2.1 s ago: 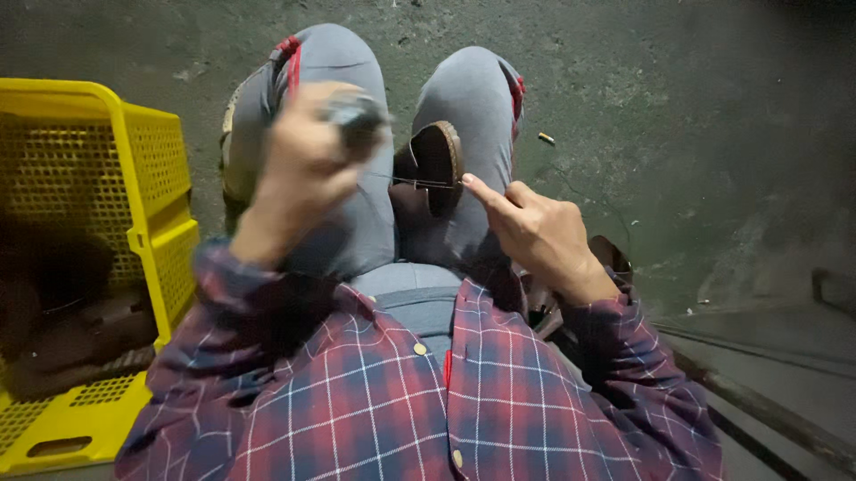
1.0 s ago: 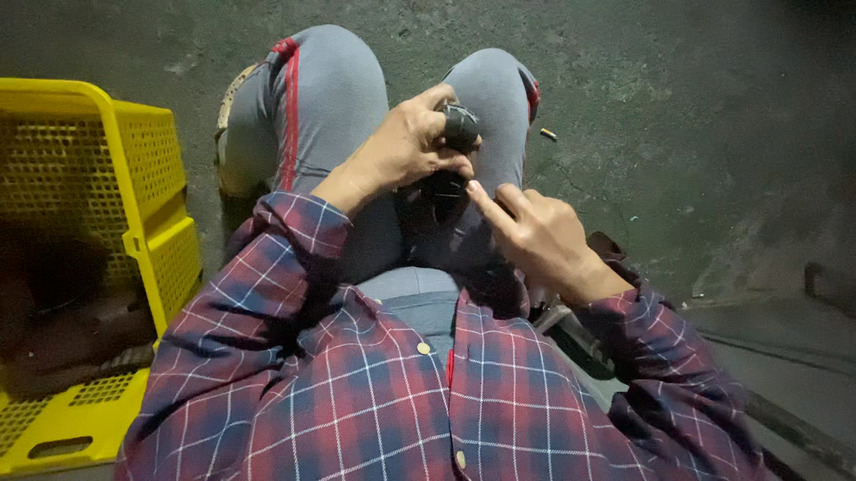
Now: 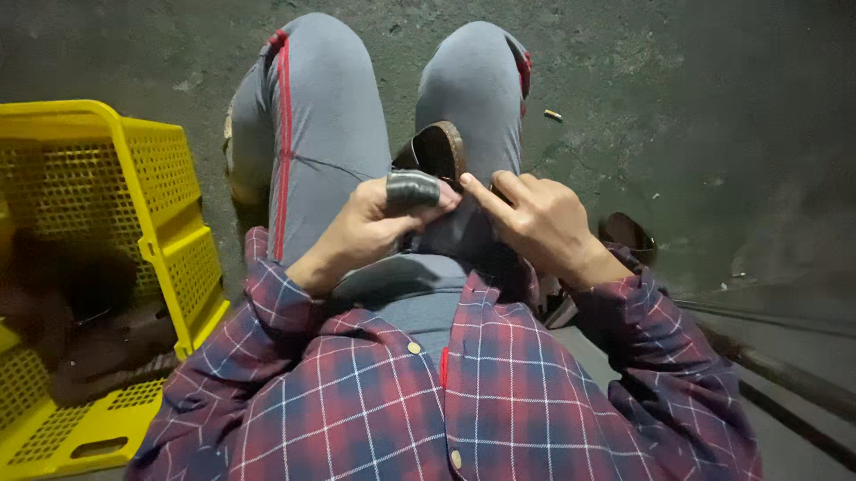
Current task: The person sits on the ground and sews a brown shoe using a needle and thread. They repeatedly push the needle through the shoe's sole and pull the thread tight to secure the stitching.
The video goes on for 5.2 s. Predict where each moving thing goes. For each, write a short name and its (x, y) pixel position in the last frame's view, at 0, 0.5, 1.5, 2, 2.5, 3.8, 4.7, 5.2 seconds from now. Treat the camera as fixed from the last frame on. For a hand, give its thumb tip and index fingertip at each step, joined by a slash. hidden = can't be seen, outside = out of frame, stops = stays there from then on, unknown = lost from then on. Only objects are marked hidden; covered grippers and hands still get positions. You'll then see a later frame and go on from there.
sewing awl with wooden handle: (462, 186) (457, 185) (510, 219) (467, 205) hidden (508, 183) (455, 182) (456, 178)
dark sewing thread: (328, 166) (328, 165) (341, 171) (343, 174) (427, 171) (458, 176) hidden hidden
left hand: (443, 212)/(450, 207) (442, 200)/(442, 173) (444, 199)/(433, 199) (441, 201)/(439, 213) (416, 178)/(420, 193) (446, 128)/(458, 136) (440, 159)/(438, 122) (461, 150)/(464, 122)
right hand: (494, 200)/(466, 182) (501, 202)/(466, 183) (475, 224)/(475, 217) (486, 221)/(470, 202) (775, 159)/(804, 104) (472, 197)/(475, 197) (512, 197)/(466, 176) (515, 203)/(468, 175)

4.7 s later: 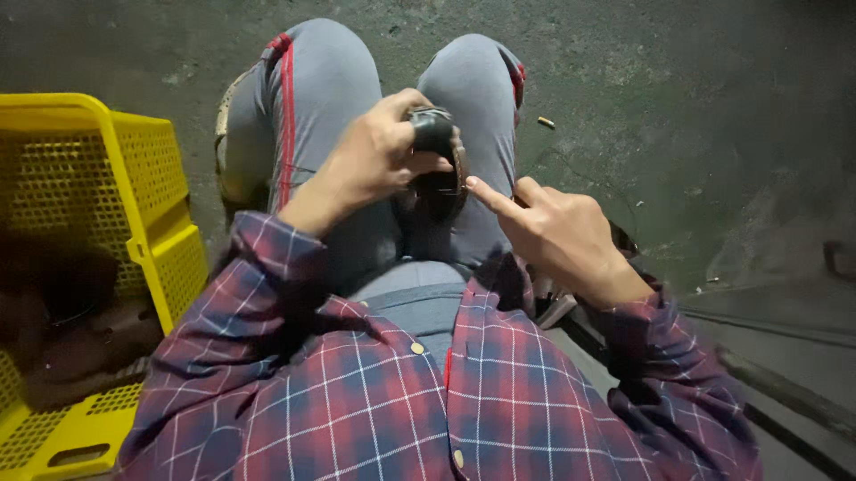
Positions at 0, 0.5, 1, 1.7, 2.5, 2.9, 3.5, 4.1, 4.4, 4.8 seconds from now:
brown shoe: (439, 184) (440, 182) (443, 164) (445, 170) (446, 168) (438, 177) stops
sewing awl with wooden handle: (460, 190) (461, 186) (462, 181) (461, 184) (537, 215) (489, 249) (492, 218) (495, 186) (504, 188) (502, 181)
dark sewing thread: hidden hidden (325, 176) (331, 186) (344, 184) (347, 183) (487, 173) (342, 180) (460, 193) (454, 192)
left hand: (445, 167)/(445, 130) (465, 157)/(469, 130) (438, 203)/(424, 199) (448, 201)/(437, 195) (437, 208)/(425, 214) (457, 215)/(444, 225) (432, 180)/(433, 191) (438, 193)/(436, 182) (418, 28)/(416, 51) (442, 23)/(448, 54)
right hand: (515, 206)/(471, 184) (518, 211)/(472, 183) (492, 199)/(472, 181) (506, 203)/(473, 185) (510, 225)/(504, 201) (474, 245)/(468, 243) (736, 117)/(704, 102) (474, 185)/(484, 184) (473, 199)/(477, 205) (468, 196)/(475, 204)

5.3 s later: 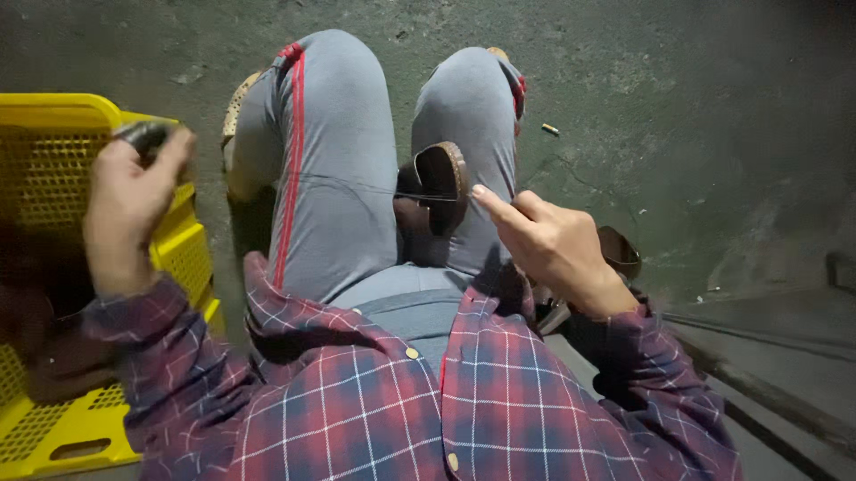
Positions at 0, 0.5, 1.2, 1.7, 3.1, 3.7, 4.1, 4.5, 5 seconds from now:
sewing awl with wooden handle: (468, 198) (460, 197) (459, 199) (460, 195) (514, 235) (461, 216) (477, 207) (495, 196) (502, 194)
dark sewing thread: (374, 190) hidden hidden (325, 190) (341, 180) (345, 178) (484, 162) (334, 170) (460, 203)
left hand: (179, 137)/(173, 148) (443, 170)/(427, 139) (464, 170)/(438, 149) (435, 223)/(430, 222) (450, 225)/(455, 216) (446, 218)/(445, 231) (428, 199)/(433, 191) (412, 224)/(412, 211) (419, 45)/(415, 77)
right hand: (506, 215)/(477, 195) (512, 216)/(471, 195) (502, 212)/(469, 193) (505, 212)/(472, 193) (477, 231)/(476, 220) (488, 234)/(470, 217) outside (480, 198)/(482, 179) (470, 206)/(473, 214)

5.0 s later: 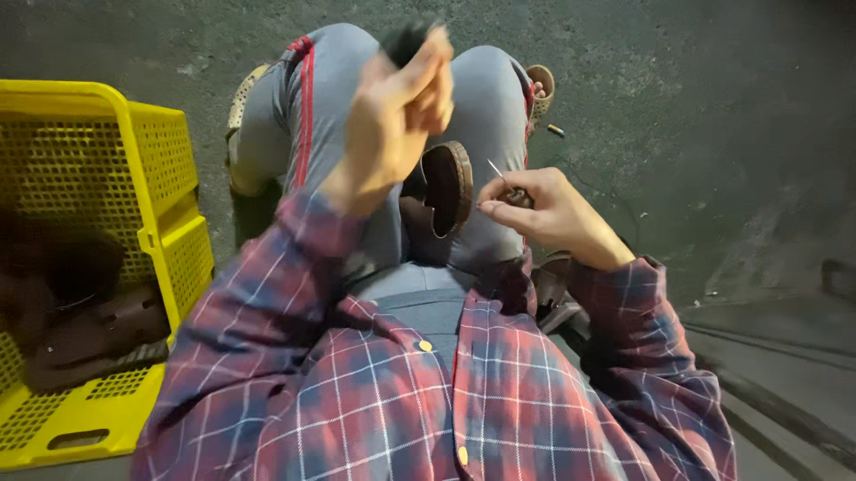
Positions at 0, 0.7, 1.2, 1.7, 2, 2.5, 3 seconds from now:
brown shoe: (441, 190) (441, 190) (441, 190) (449, 192) (453, 192) (457, 188) (454, 178)
sewing awl with wooden handle: (514, 195) (490, 192) (473, 189) (472, 191) (472, 192) (473, 189) hidden
dark sewing thread: (473, 203) (437, 195) (413, 190) hidden hidden hidden (343, 171)
left hand: (442, 42)/(436, 74) (415, 198)/(403, 205) (379, 158)/(375, 149) (466, 165)/(435, 146) (475, 169)/(443, 149) (456, 186)/(431, 171) (455, 210)/(462, 201)
right hand: (481, 206)/(484, 214) (524, 203)/(508, 166) (513, 207)/(482, 191) (529, 219)/(487, 176) (538, 220)/(486, 179) (509, 206)/(486, 182) (514, 200)/(486, 186)

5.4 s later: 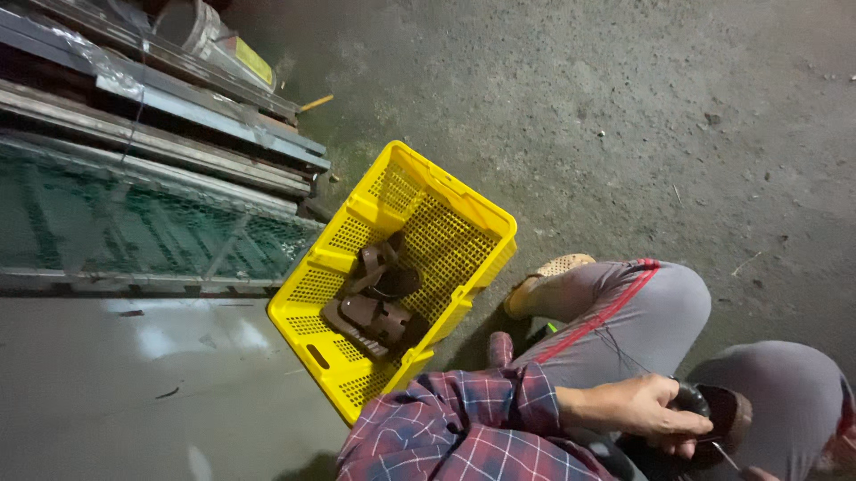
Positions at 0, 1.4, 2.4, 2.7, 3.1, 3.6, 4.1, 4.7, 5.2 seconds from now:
brown shoe: (716, 425) (716, 425) (738, 438) (714, 438) (697, 431) (703, 414) (703, 414) (706, 409) (710, 419)
sewing awl with wooden handle: (730, 461) (780, 458) (797, 475) outside (740, 470) outside hidden hidden hidden
dark sewing thread: (622, 350) (699, 393) hidden hidden (632, 376) outside (623, 324) (657, 300) (657, 300)
left hand: (710, 426)/(691, 450) (713, 339)/(713, 353) (752, 401)/(762, 401) (731, 421)/(731, 417) (639, 362)/(632, 372) (692, 478)/(665, 446) (609, 260)/(601, 248) (709, 394)/(746, 397) (710, 403)/(752, 408)
right hand: (795, 477)/(804, 461) (752, 451)/(766, 448) (767, 460)/(776, 429) (726, 476)/(743, 451) (707, 459)/(731, 434) (724, 477)/(718, 464) outside/(734, 458) (742, 454)/(731, 413) (742, 479)/(746, 438)

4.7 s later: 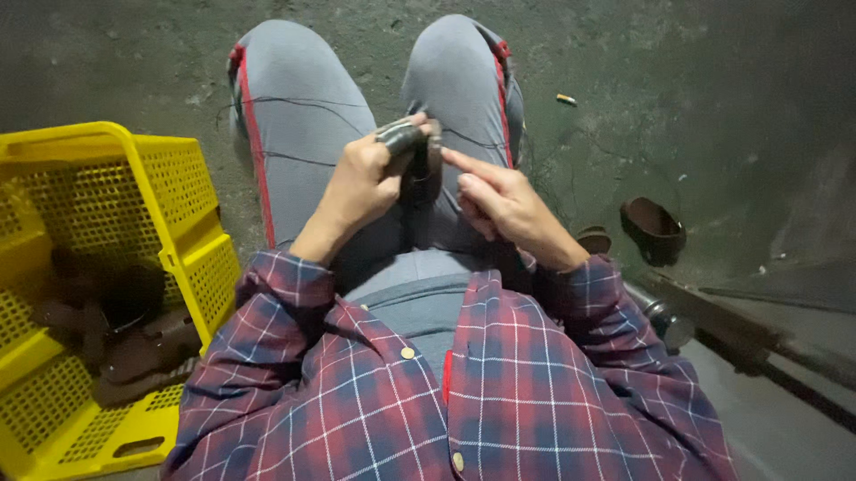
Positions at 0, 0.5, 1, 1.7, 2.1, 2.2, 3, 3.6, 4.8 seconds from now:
sewing awl with wooden handle: hidden hidden (454, 169) (451, 166) (449, 166) (450, 170) (449, 171) (537, 207) (463, 200)
left hand: (413, 155)/(434, 130) (422, 159)/(446, 135) (416, 162)/(447, 135) (409, 175)/(428, 168) (430, 176)/(433, 154) (434, 187)/(419, 182) (433, 192)/(433, 160) (424, 198)/(416, 195) (425, 184)/(429, 191)
right hand: (467, 180)/(439, 153) (481, 197)/(460, 164) (492, 192)/(457, 168) (492, 192)/(456, 168) (477, 190)/(454, 169) (475, 190)/(459, 173) (490, 196)/(455, 171) (510, 217)/(499, 187) (472, 219)/(471, 211)

